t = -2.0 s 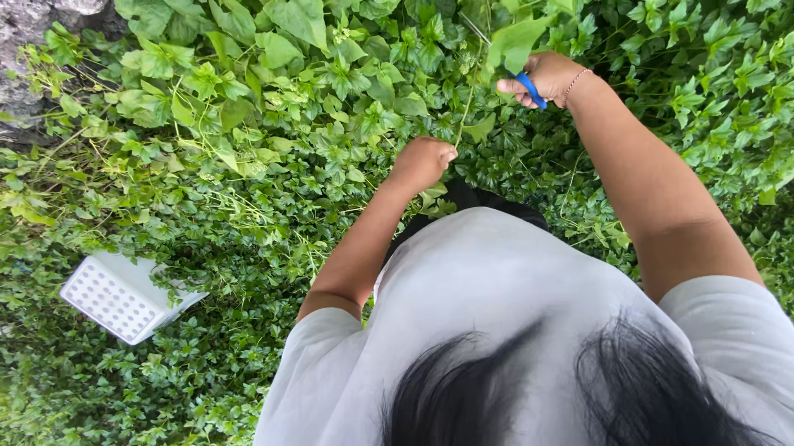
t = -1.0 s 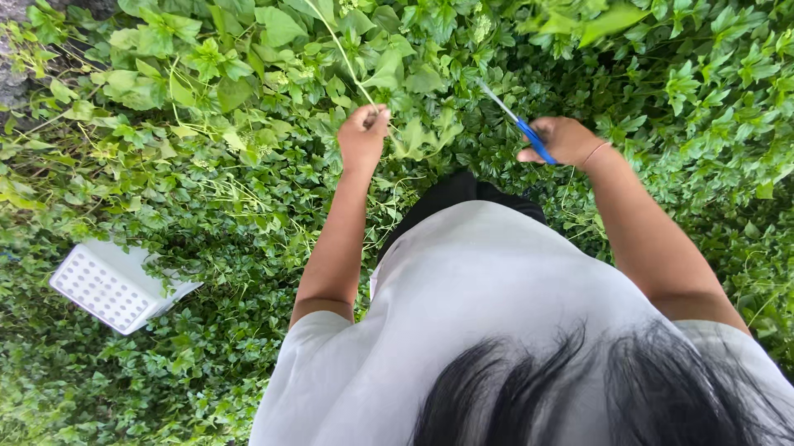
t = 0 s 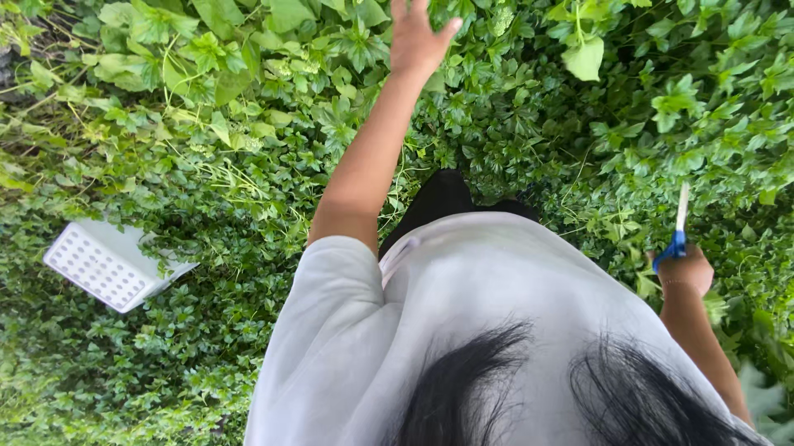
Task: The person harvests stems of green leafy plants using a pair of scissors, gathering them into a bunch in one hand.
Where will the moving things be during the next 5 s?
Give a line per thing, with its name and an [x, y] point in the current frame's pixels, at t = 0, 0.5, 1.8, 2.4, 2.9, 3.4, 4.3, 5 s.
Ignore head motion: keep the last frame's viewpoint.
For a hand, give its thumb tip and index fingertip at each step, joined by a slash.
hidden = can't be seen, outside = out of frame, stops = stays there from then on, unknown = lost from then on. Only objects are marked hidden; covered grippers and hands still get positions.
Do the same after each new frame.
blue-handled scissors: [679, 235] [601, 177] [476, 81] [479, 78] [466, 86] [462, 84] [504, 143] [551, 171]
forked leafy stems: hidden [465, 25] [445, 114] [449, 125] [459, 145] [458, 148] [507, 200] [540, 171]
left hand: [456, 22]/outside [457, 49]/[453, 49] [449, 141]/[444, 137] [442, 148]/[436, 147] [458, 167]/[454, 163] [456, 168]/[452, 164] [502, 208]/[507, 200] [522, 188]/[520, 166]
right hand: [647, 242]/[678, 246] [576, 204]/[599, 200] [465, 84]/[474, 104] [468, 88]/[482, 102] [452, 107]/[480, 108] [449, 103]/[477, 102] [491, 171]/[502, 163] [551, 190]/[554, 182]

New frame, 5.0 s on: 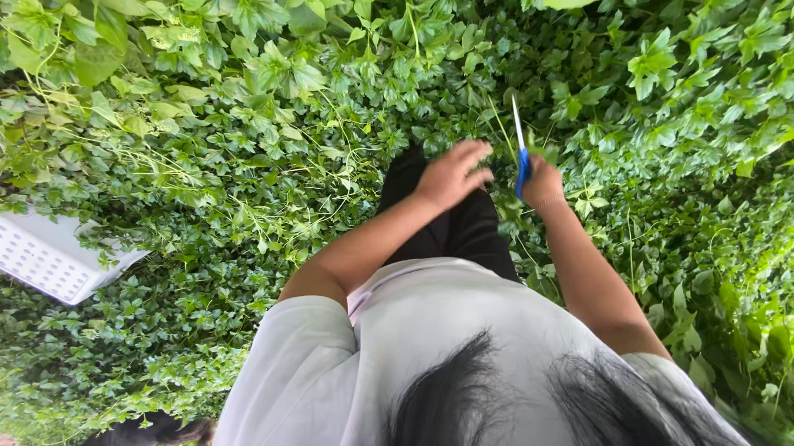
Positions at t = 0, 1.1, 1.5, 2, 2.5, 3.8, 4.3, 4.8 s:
blue-handled scissors: [522, 151] [509, 104] [494, 75] [482, 62] [487, 68] [486, 120] [609, 140] outside
short leafy sprig: hidden [464, 74] [466, 81] [460, 91] [456, 113] [461, 164] [539, 159] [746, 284]
left hand: [489, 175]/[488, 149] [471, 108]/[465, 106] [470, 118]/[465, 117] [466, 117]/[461, 116] [456, 140]/[453, 139] [453, 173]/[454, 168] [484, 155]/[488, 138] [425, 117]/[423, 99]
right hand: [522, 172]/[526, 163] [492, 132]/[516, 129] [474, 92]/[498, 100] [465, 79]/[485, 89] [472, 86]/[483, 94] [476, 154]/[484, 136] [584, 176]/[597, 159] [772, 274]/outside

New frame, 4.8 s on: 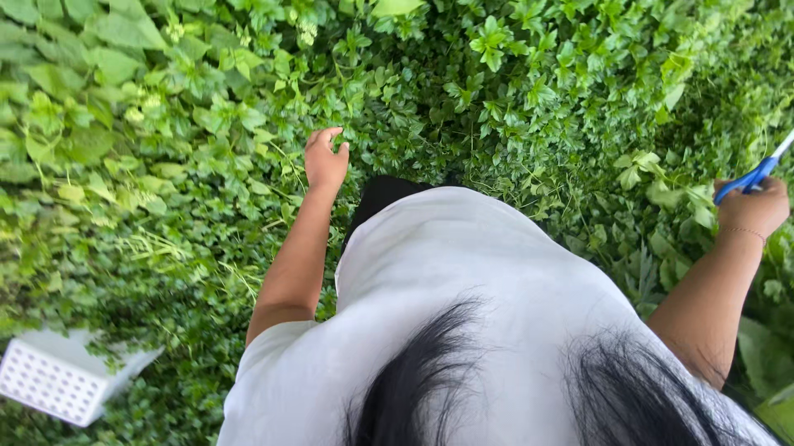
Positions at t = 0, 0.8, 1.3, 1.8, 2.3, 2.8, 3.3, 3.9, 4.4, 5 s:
blue-handled scissors: [767, 166] [418, 70] [390, 95] [409, 113] [524, 122] [566, 139] [548, 130] [496, 119] [496, 110] [500, 111]
bunch of green leafy stems: hidden hidden hidden hidden hidden hidden [487, 113] [472, 124] [467, 138] [454, 118]
left hand: [347, 145]/[340, 131] [323, 46]/[378, 50] [330, 95]/[381, 120] [356, 109]/[406, 137] [457, 103]/[471, 107] [539, 33]/[542, 43] [491, 94]/[486, 92] [470, 122]/[469, 121] [471, 125]/[469, 124] [458, 115]/[455, 109]
right hand: [711, 180]/[742, 178] [408, 91]/[398, 88] [382, 133]/[376, 133] [401, 137]/[388, 131] [520, 146]/[506, 141] [561, 151]/[553, 147] [541, 146]/[535, 139] [487, 121]/[492, 135] [485, 109]/[488, 115] [493, 132]/[501, 129]

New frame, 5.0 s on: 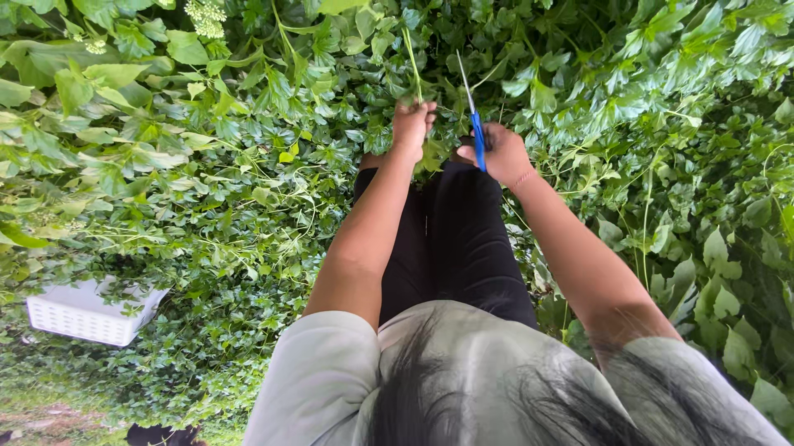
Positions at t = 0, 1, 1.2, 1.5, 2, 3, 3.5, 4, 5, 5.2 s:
blue-handled scissors: [475, 119] [526, 99] [521, 98] [516, 108] [518, 112] [510, 68] [504, 59] [506, 61] [489, 79] [490, 83]
bunch of green leafy stems: [421, 105] [486, 82] [482, 79] [475, 76] [466, 73] [452, 80] [458, 82] [455, 80] [436, 105] [435, 104]
left hand: [426, 102]/[423, 90] [503, 62]/[499, 87] [508, 63]/[500, 85] [500, 66]/[489, 80] [484, 67]/[472, 79] [461, 73]/[472, 75] [465, 80]/[466, 86] [462, 77]/[464, 85] [446, 101]/[457, 101] [444, 100]/[455, 103]
right hand: [461, 153]/[475, 142] [517, 109]/[519, 124] [518, 106]/[515, 119] [522, 116]/[509, 130] [534, 115]/[513, 134] [503, 76]/[508, 92] [493, 60]/[500, 75] [492, 74]/[506, 87] [476, 90]/[489, 104] [477, 96]/[490, 108]

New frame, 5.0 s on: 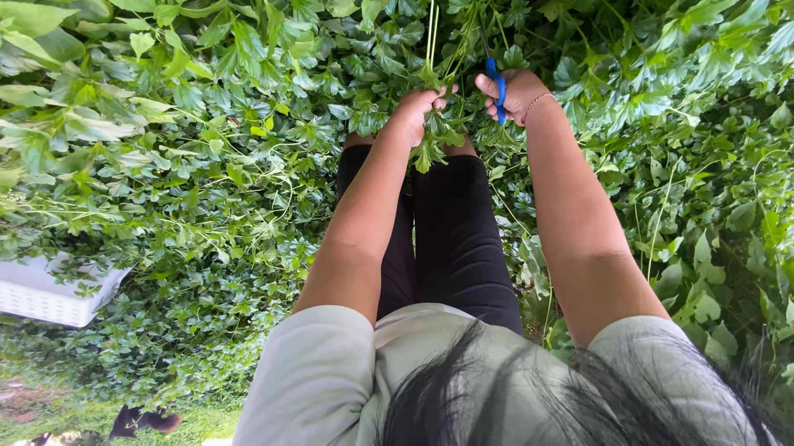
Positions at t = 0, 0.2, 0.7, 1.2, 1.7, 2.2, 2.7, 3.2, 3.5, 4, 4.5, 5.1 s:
blue-handled scissors: [491, 67] [492, 71] [485, 76] [478, 61] [484, 67] [494, 80] [543, 26] [496, 57] [488, 89] [482, 76] [479, 80] [471, 65]
bunch of green leafy stems: [433, 92] [431, 90] [429, 92] [427, 90] [426, 96] [403, 117] [434, 94] [457, 90] [434, 93] [439, 93] [433, 89] [424, 88]
left hand: [443, 88]/[455, 89] [442, 87]/[453, 90] [441, 94]/[451, 98] [440, 94]/[447, 95] [437, 98]/[445, 98] [418, 130]/[422, 127] [457, 97]/[460, 100] [467, 95]/[461, 95] [445, 91]/[454, 94] [450, 94]/[457, 99] [443, 96]/[453, 99] [443, 90]/[440, 103]
right hand: [477, 78]/[489, 94] [478, 85]/[490, 99] [477, 81]/[477, 99] [464, 63]/[475, 85] [468, 76]/[482, 91] [482, 133]/[505, 105] [524, 66]/[546, 45] [471, 79]/[482, 78] [475, 101]/[482, 109] [472, 84]/[477, 97] [466, 91]/[474, 102] [459, 68]/[470, 87]

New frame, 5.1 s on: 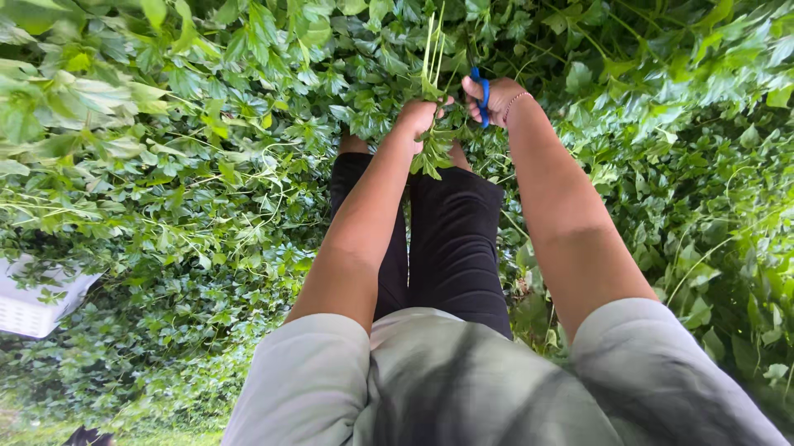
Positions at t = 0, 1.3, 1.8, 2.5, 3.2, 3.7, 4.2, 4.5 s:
blue-handled scissors: [476, 77] outside [570, 45] [777, 239] [504, 137] [548, 86] [531, 24] [530, 24]
bunch of green leafy stems: [431, 97] outside [530, 13] [731, 150] hidden hidden hidden hidden
left hand: [448, 99]/[445, 112] outside outside outside outside [487, 0]/outside [486, 32]/[488, 29] [488, 27]/[492, 27]
right hand: [465, 79]/[474, 98] [336, 11]/outside [488, 86]/[534, 72] [712, 231]/[734, 242] [487, 155]/[491, 152] [530, 105]/[530, 105] [520, 29]/[518, 53] [517, 34]/[521, 54]

